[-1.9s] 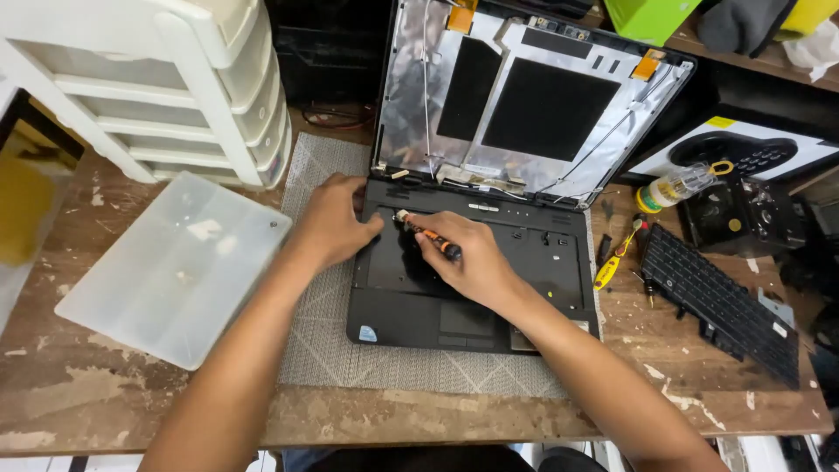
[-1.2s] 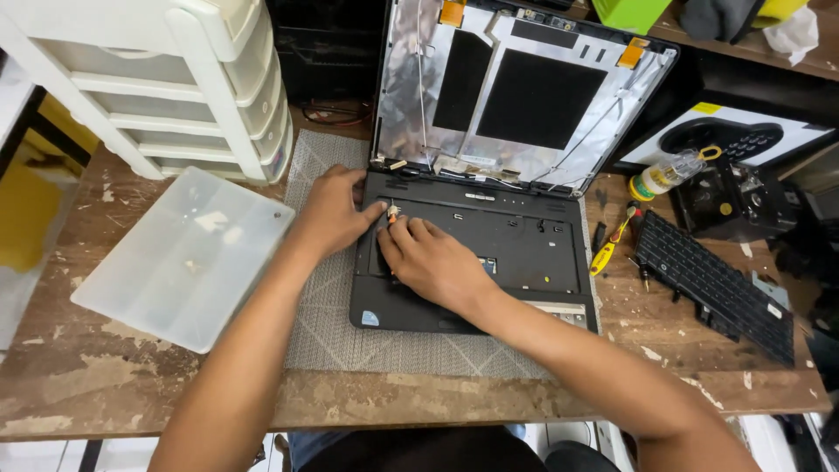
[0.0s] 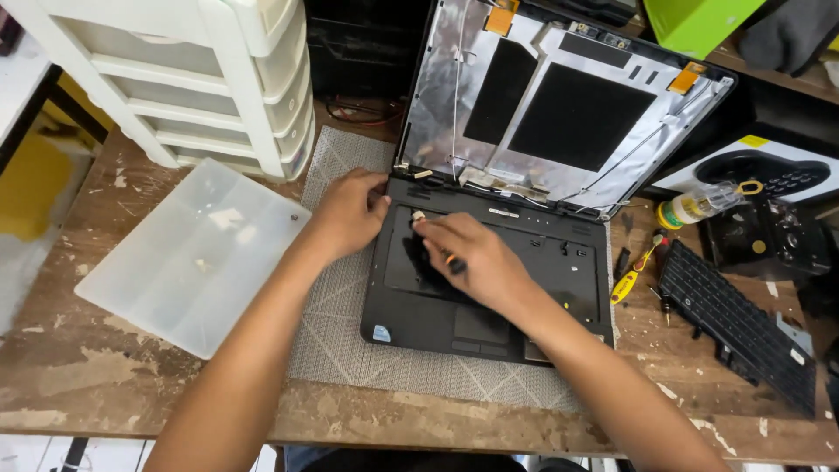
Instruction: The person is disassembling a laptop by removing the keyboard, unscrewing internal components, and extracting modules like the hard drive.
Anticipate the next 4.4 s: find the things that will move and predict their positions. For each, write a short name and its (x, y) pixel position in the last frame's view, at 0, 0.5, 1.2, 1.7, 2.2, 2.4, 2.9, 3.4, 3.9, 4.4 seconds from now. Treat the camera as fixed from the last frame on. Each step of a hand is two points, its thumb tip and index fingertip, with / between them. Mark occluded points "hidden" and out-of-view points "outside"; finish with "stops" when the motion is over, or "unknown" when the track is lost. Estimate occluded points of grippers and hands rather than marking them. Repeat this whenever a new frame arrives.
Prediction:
orange and black screwdriver: (439, 245) (408, 233) (403, 234) (434, 241) (403, 232) (401, 231) (400, 232) (399, 233) (441, 230) (400, 232)
right hand: (426, 245)/(414, 232) (405, 252)/(404, 240) (412, 248)/(403, 242) (419, 239)/(404, 228) (403, 257)/(395, 236) (402, 256)/(394, 234) (405, 255)/(391, 229) (402, 254)/(390, 232) (423, 228)/(403, 219) (404, 262)/(395, 236)

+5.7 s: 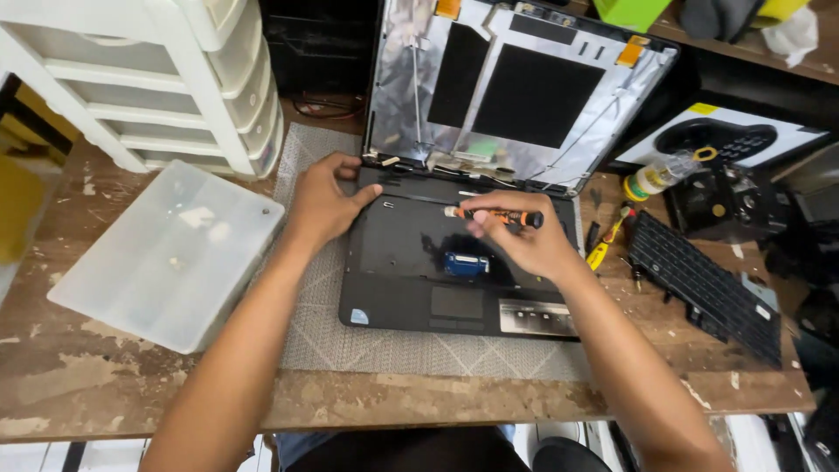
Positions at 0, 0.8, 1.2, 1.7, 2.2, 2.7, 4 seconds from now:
orange and black screwdriver: (498, 216) (621, 278) (616, 293) stops
black laptop keyboard: (705, 287) (705, 287) (705, 287) (707, 278) (720, 271) (534, 251) (470, 241)
left hand: (375, 189)/(357, 165) (380, 198)/(357, 164) (383, 200)/(358, 167) (415, 196)/(409, 172) (425, 202)/(423, 180) (423, 194)/(427, 181) (394, 197)/(390, 188)
right hand: (474, 213)/(461, 209) (601, 270)/(614, 255) (621, 282)/(631, 267) (687, 308)/(708, 248) (706, 309)/(709, 252) (542, 311)/(528, 241) (527, 245)/(527, 202)

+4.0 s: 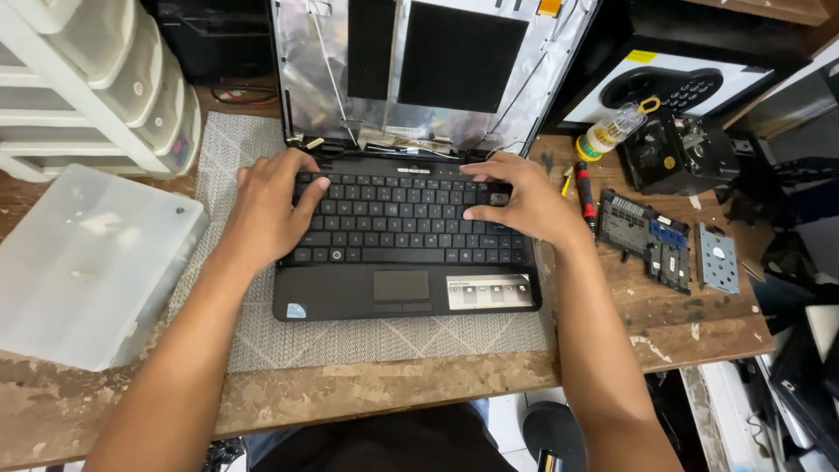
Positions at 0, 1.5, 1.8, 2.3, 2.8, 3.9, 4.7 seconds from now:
black laptop: (409, 216) (409, 216) (409, 216) (409, 216) (422, 212) (406, 242) (438, 110)
left hand: (321, 182)/(316, 172) (382, 222)/(365, 188) (395, 235)/(366, 188) (397, 235)/(366, 190) (388, 236)/(362, 189) (272, 325)/(304, 249) (272, 96)/(300, 79)
right hand: (467, 219)/(461, 174) (436, 225)/(438, 193) (474, 180)/(479, 143) (562, 20)/outside (631, 113)/(631, 102) (516, 322)/(524, 285) (558, 117)/(569, 86)

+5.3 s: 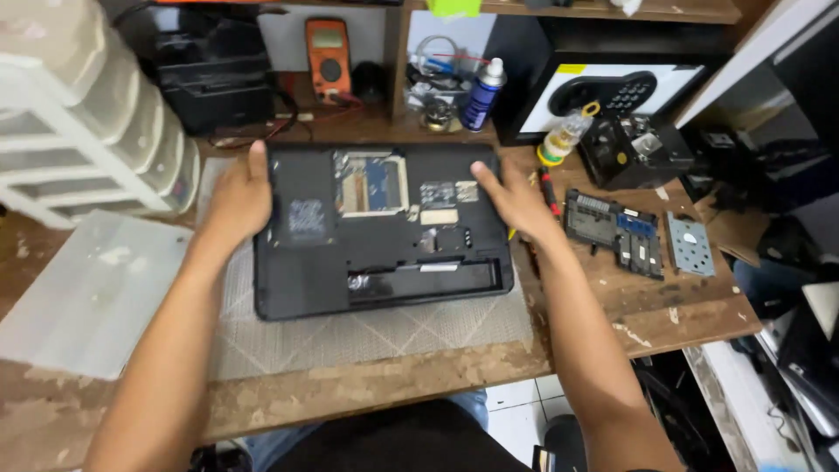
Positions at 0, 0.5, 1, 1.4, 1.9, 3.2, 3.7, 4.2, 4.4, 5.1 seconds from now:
black laptop: (383, 229) (375, 254) (364, 264) (369, 249) stops
small black cover plate: (629, 252) (629, 252) (629, 252) (629, 252) (629, 252) (629, 252) (631, 251) (635, 250) (636, 252) (565, 207)
left hand: (256, 145)/(265, 171) (280, 185)/(261, 217) (276, 197)/(250, 227) (303, 206)/(257, 201) (342, 225)/(339, 229) (521, 245)/(513, 243) (609, 253)/(602, 247) (611, 246)/(609, 237) (608, 246)/(602, 240) (494, 231)/(505, 200)
right hand: (474, 164)/(486, 164) (455, 182)/(481, 183) (452, 190)/(480, 211) (453, 195)/(485, 213) (453, 195)/(484, 213) (628, 241)/(653, 232) (627, 259)/(643, 259) (631, 255)/(652, 250) (634, 255)/(655, 250) (579, 213)/(587, 195)

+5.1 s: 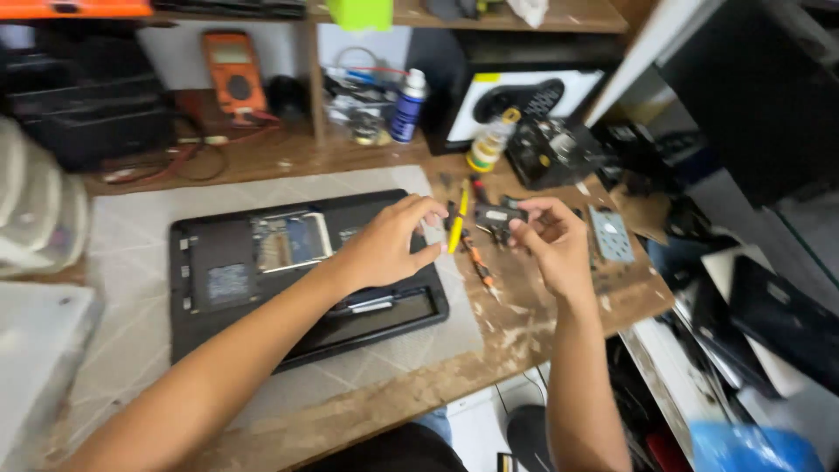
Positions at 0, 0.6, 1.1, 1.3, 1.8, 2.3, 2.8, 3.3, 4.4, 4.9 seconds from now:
small black cover plate: (502, 218) (375, 225) (385, 257) (381, 259) (377, 253) (370, 263) (370, 273) (372, 275) stops
left hand: (436, 250)/(444, 219) (357, 236)/(361, 212) (373, 242)/(375, 242) (371, 257)/(376, 249) (356, 280)/(359, 241) (351, 286)/(357, 248) (350, 287)/(350, 264) (354, 300)/(350, 271) (347, 277)/(348, 259) (365, 287)/(362, 274)
right hand: (515, 223)/(520, 205) (382, 236)/(365, 186) (386, 225)/(390, 222) (386, 232)/(384, 222) (391, 240)/(381, 223) (389, 259)/(378, 238) (390, 255)/(376, 231) (391, 264)/(374, 237) (386, 271)/(385, 260) (393, 275)/(393, 264)

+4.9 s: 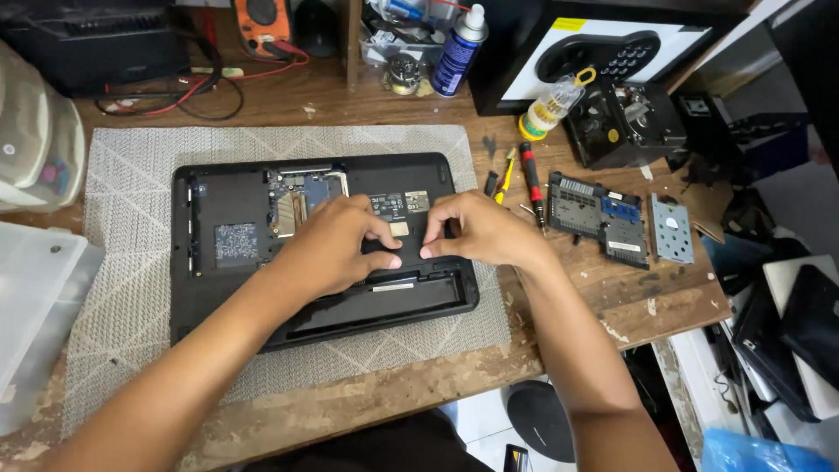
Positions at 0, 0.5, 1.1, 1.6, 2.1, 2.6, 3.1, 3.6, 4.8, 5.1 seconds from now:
orange and black screwdriver: hidden hidden (523, 253) (542, 249) (421, 206) (391, 230) (387, 234) (370, 246) (373, 239) (378, 232)
left hand: (391, 267)/(389, 252) (404, 263)/(402, 252) (398, 264)/(394, 248) (391, 274)/(388, 253) (372, 275)/(374, 248) (365, 275)/(359, 254) (357, 277)/(358, 255) (344, 267)/(357, 254) (337, 256)/(356, 253) (339, 258)/(354, 253)
right hand: (423, 256)/(425, 244) (415, 254)/(426, 243) (506, 234)/(525, 229) (525, 233)/(521, 219) (423, 201)/(424, 179) (391, 228)/(396, 209) (386, 234)/(390, 216) (380, 252)/(385, 216) (371, 259)/(399, 222) (379, 249)/(406, 208)

